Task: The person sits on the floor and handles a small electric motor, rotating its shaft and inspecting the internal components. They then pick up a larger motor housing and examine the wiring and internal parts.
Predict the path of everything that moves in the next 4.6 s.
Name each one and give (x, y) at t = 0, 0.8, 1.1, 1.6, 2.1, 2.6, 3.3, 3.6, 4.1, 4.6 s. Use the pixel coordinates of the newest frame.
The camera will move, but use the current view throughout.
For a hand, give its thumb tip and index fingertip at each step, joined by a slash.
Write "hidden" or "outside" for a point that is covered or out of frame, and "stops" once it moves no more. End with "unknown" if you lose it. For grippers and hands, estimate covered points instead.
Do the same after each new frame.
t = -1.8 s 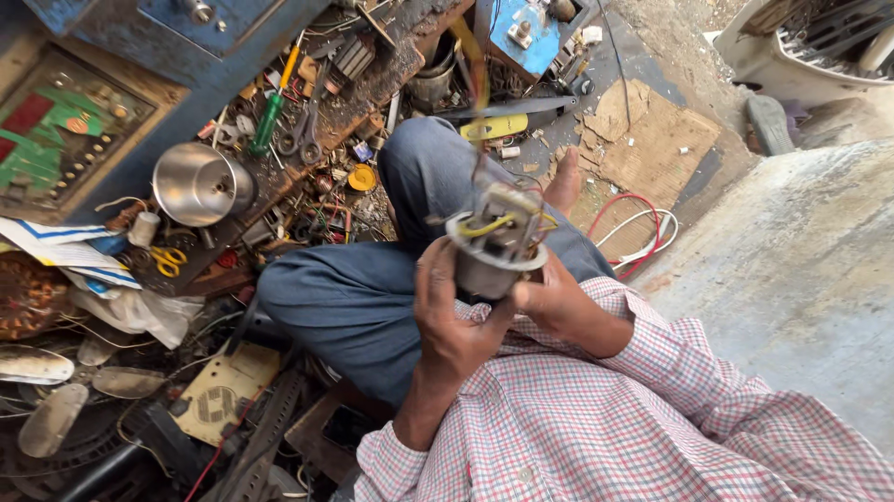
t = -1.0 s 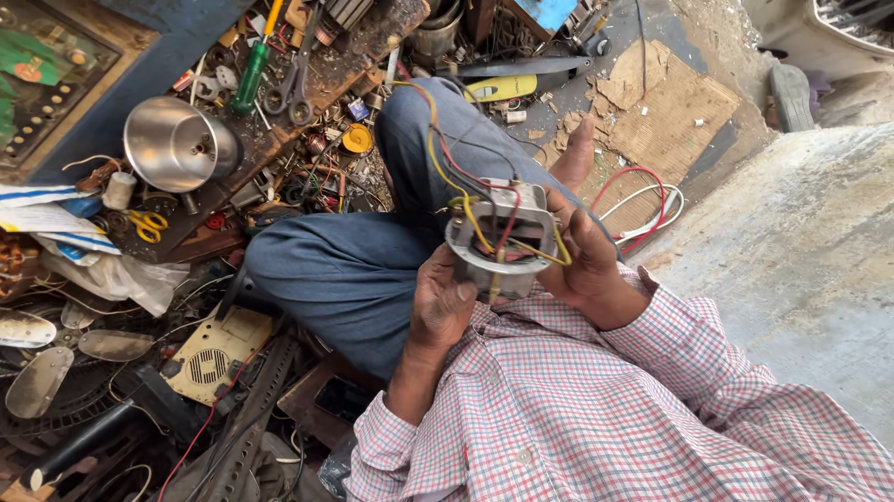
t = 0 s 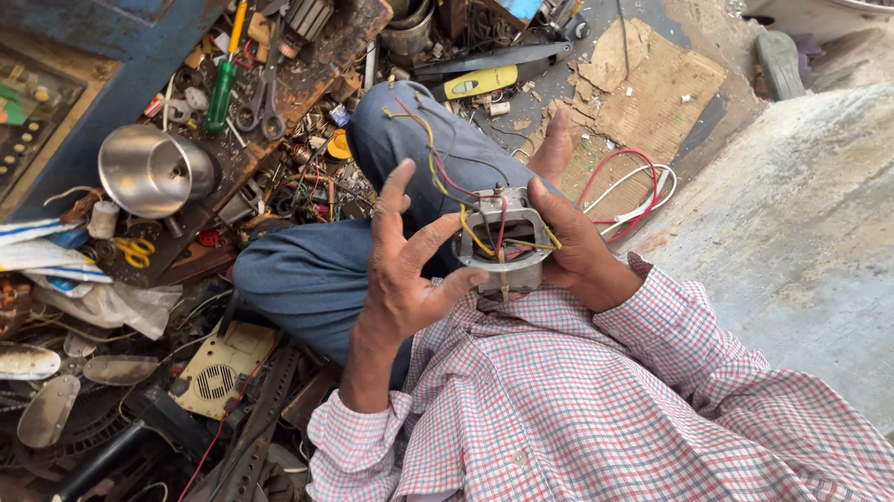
small metal electric motor with colored wires: (504, 241) (502, 249) (500, 251) (491, 253) (488, 236) (514, 211) (509, 227) (509, 230) stops
left hand: (489, 278)/(459, 214) (512, 300)/(474, 241) (501, 310)/(477, 236) (464, 290)/(449, 240) (456, 262)/(449, 218) (447, 187)/(421, 138) (495, 272)/(507, 197) (486, 269)/(470, 212) (480, 264)/(479, 209) (474, 262)/(487, 219)
right hand: (537, 182)/(486, 199) (519, 189)/(557, 114) (519, 194)/(502, 149) (520, 190)/(484, 161) (538, 214)/(484, 198) (573, 181)/(522, 177) (557, 198)/(502, 194) (557, 199)/(500, 198) (554, 201)/(502, 201) (551, 210)/(504, 206)

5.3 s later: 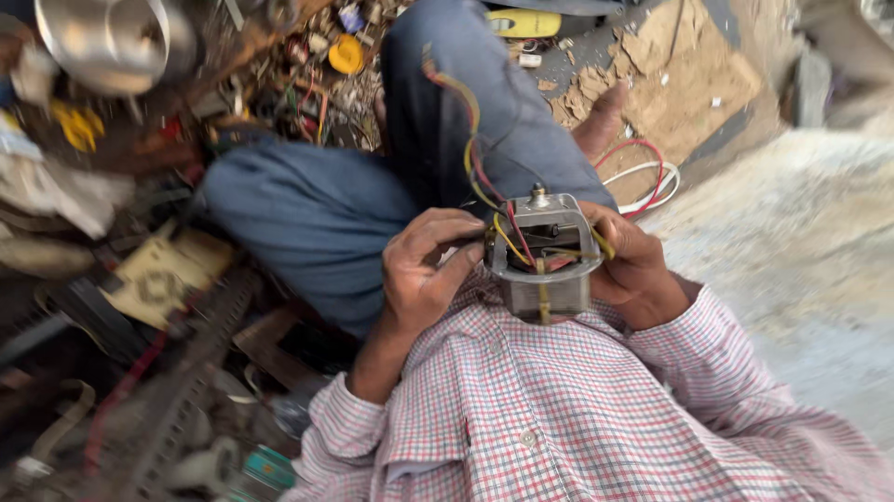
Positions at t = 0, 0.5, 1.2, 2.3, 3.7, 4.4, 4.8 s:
small metal electric motor with colored wires: (542, 257) (533, 280) (544, 282) (543, 287) (502, 270) (520, 274) (522, 277)
left hand: (474, 251)/(471, 230) (475, 289)/(468, 251) (520, 286)/(518, 286) (519, 277)/(499, 282) (523, 346)/(453, 229) (529, 341)/(490, 285) (529, 347)/(499, 277)
right hand: (616, 226)/(535, 214) (593, 258)/(549, 242) (605, 265)/(552, 249) (602, 266)/(552, 248) (566, 264)/(526, 229) (565, 282)/(528, 248) (565, 280)/(529, 253)

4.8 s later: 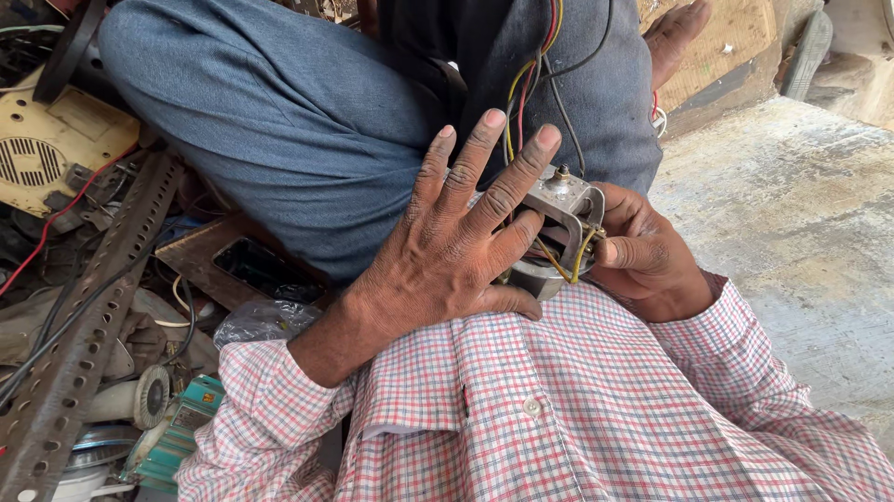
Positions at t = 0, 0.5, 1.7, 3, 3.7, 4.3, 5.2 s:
left hand: (545, 311)/(525, 229) (548, 316)/(524, 221) (541, 305)/(518, 219) (557, 229)/(537, 218) (556, 300)/(535, 258) (547, 286)/(510, 246) (553, 296)/(513, 222)

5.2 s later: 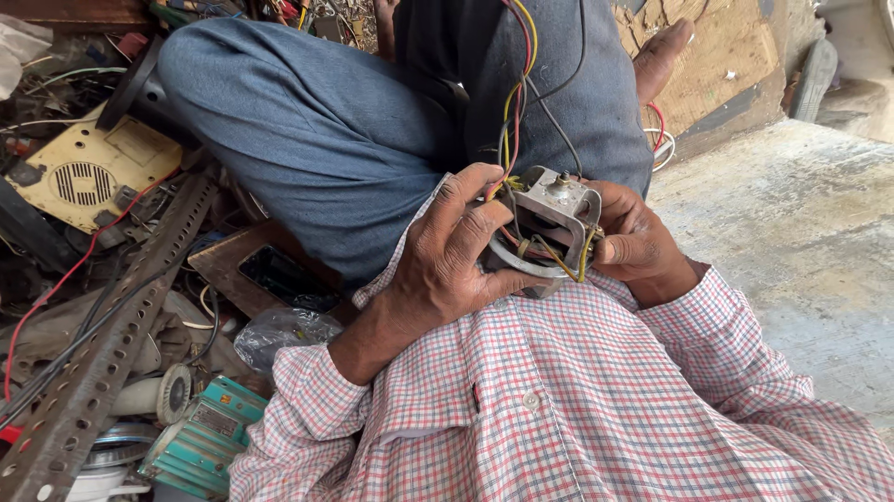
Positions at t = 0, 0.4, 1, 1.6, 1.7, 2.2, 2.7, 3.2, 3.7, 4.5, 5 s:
left hand: (549, 285)/(507, 210) (554, 289)/(526, 233) (551, 288)/(531, 233) (553, 291)/(521, 243) (555, 292)/(526, 238) (563, 289)/(534, 228) (547, 255)/(507, 243) (536, 234)/(513, 236) (544, 247)/(519, 220) (548, 288)/(518, 235) (528, 237)/(512, 229)

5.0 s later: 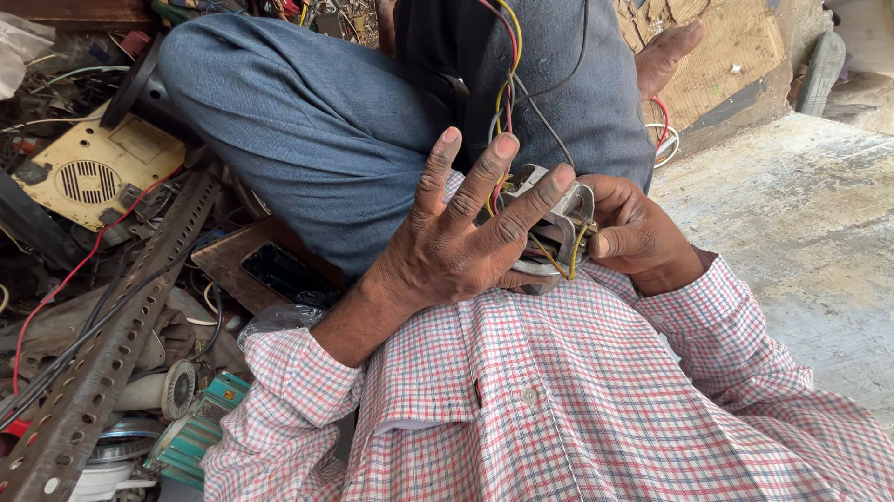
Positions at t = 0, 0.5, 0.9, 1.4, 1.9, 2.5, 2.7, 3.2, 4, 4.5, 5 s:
small metal electric motor with colored wires: (543, 229) (542, 231) (545, 232) (544, 229) (542, 228) (539, 227) (539, 227) (559, 211) (586, 180) (562, 255) (560, 254)
left hand: (527, 230)/(512, 222) (551, 284)/(526, 234) (552, 280)/(520, 237) (527, 241)/(511, 235) (555, 270)/(530, 212) (560, 277)/(515, 205) (557, 282)/(518, 206) (580, 266)/(535, 191) (603, 245)/(576, 170) (529, 245)/(546, 230) (520, 248)/(522, 241)
right hand: (601, 245)/(558, 203) (602, 247)/(559, 207) (603, 240)/(557, 206) (599, 242)/(555, 200) (601, 245)/(558, 202) (595, 239)/(549, 206) (596, 241)/(549, 205) (624, 228)/(577, 184) (641, 209)/(596, 151) (628, 228)/(563, 216) (624, 233)/(557, 222)

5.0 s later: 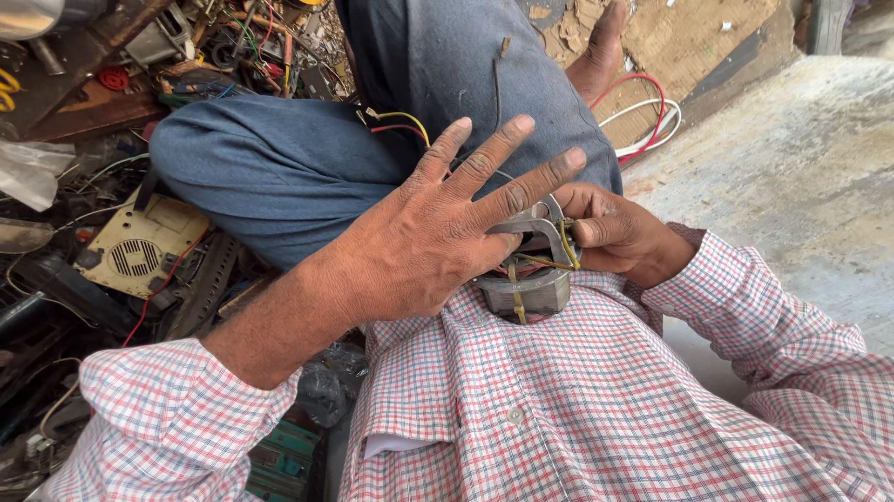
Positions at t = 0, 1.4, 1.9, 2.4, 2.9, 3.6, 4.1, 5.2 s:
small metal electric motor with colored wires: (527, 259) (525, 261) (526, 260) (526, 259) (525, 251) (518, 189) (496, 183) (556, 179)
left hand: (483, 260)/(483, 253) (499, 262)/(494, 261) (500, 263)/(516, 245) (496, 258)/(480, 254) (458, 252)/(476, 234) (487, 279)/(447, 170) (488, 227)/(441, 148) (547, 261)/(498, 169)
right hand: (588, 228)/(526, 227) (577, 241)/(527, 229) (581, 243)/(526, 227) (589, 249)/(532, 226) (597, 239)/(533, 219) (590, 202)/(533, 155) (551, 227)/(503, 148) (631, 160)/(563, 118)

